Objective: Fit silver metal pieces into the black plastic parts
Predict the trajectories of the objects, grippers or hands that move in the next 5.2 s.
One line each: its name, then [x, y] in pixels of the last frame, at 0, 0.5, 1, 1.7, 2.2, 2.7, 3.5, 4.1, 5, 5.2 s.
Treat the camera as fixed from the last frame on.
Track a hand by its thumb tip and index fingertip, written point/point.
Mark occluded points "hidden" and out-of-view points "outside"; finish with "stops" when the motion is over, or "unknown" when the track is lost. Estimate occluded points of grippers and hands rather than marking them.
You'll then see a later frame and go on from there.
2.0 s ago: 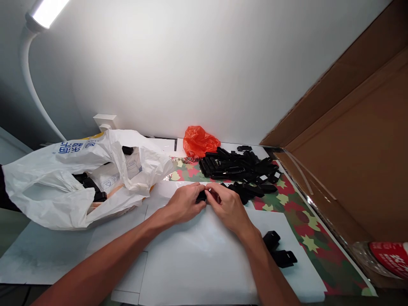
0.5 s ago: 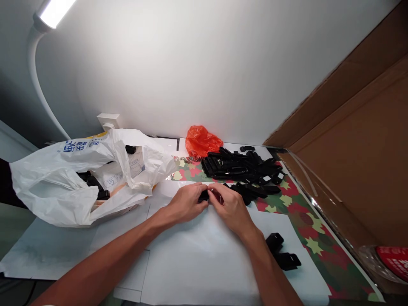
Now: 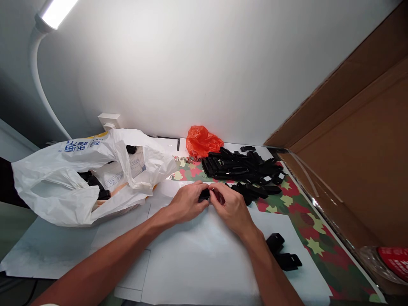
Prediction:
black plastic part with silver metal insert: [205, 195] [202, 184] [201, 180] [189, 176] [206, 185] [206, 187] [208, 188] [209, 189] [206, 189] [204, 189]
left hand: [205, 199]/[212, 197] [201, 193]/[210, 179] [203, 179]/[204, 173] [189, 165]/[190, 175] [206, 191]/[213, 183] [204, 194]/[215, 183] [205, 196]/[216, 185] [206, 198]/[214, 189] [209, 192]/[214, 189] [212, 192]/[212, 190]
right hand: [213, 192]/[207, 192] [218, 187]/[211, 186] [219, 186]/[213, 186] [219, 187]/[212, 187] [222, 186]/[220, 180] [219, 187]/[216, 181] [221, 180]/[214, 182] [218, 180]/[213, 184] [216, 183]/[210, 183] [214, 183]/[209, 184]

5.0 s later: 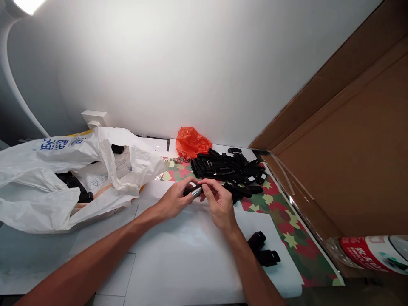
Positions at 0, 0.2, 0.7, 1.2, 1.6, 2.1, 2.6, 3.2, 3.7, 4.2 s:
left hand: [196, 193]/[201, 190] [200, 194]/[199, 192] [200, 192]/[199, 194] [196, 196]/[194, 200] [200, 195]/[202, 202] [199, 197]/[201, 203] [193, 201]/[198, 207] [194, 201]/[198, 207] [201, 198]/[201, 208] [202, 200]/[201, 208]
right hand: [203, 184]/[198, 185] [202, 185]/[197, 186] [202, 186]/[197, 187] [199, 188]/[198, 191] [201, 185]/[198, 191] [200, 187]/[196, 192] [199, 188]/[196, 194] [200, 187]/[197, 194] stops

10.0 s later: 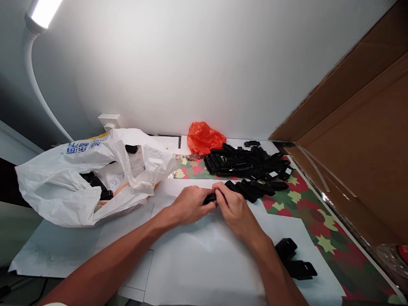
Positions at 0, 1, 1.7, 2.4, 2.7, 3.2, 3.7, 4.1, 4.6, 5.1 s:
right hand: [217, 191]/[213, 198] [217, 191]/[212, 198] [217, 191]/[213, 199] [217, 191]/[214, 200] [218, 192]/[214, 199] [218, 191]/[214, 200] [217, 192]/[214, 200] [218, 191]/[213, 199] [219, 193]/[215, 200] [222, 189]/[213, 188]

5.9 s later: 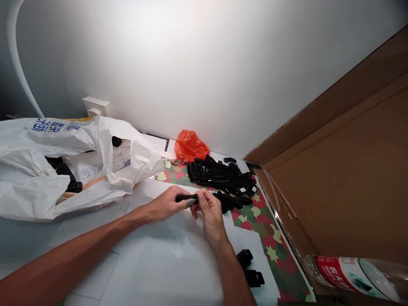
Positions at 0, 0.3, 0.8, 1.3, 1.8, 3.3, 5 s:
left hand: [198, 202]/[196, 218] [198, 202]/[196, 217] [197, 202]/[196, 217] [193, 206]/[194, 217] [189, 208]/[181, 213] [187, 201]/[183, 208] unknown
right hand: [199, 192]/[195, 204] [199, 191]/[194, 203] [199, 191]/[193, 200] [199, 194]/[196, 204] [194, 198]/[198, 208] [196, 192]/[193, 199] [159, 175]/[156, 177]

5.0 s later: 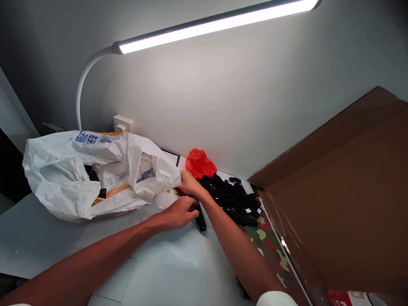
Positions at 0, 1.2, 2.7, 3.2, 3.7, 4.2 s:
black plastic part with silver metal insert: hidden [201, 219] [201, 219] [195, 211] [199, 212] [199, 211]
right hand: [175, 186]/[173, 188] [171, 188]/[176, 188] [174, 186]/[175, 187] [190, 177]/[190, 174] [179, 193]/[178, 188] [182, 189]/[183, 188]

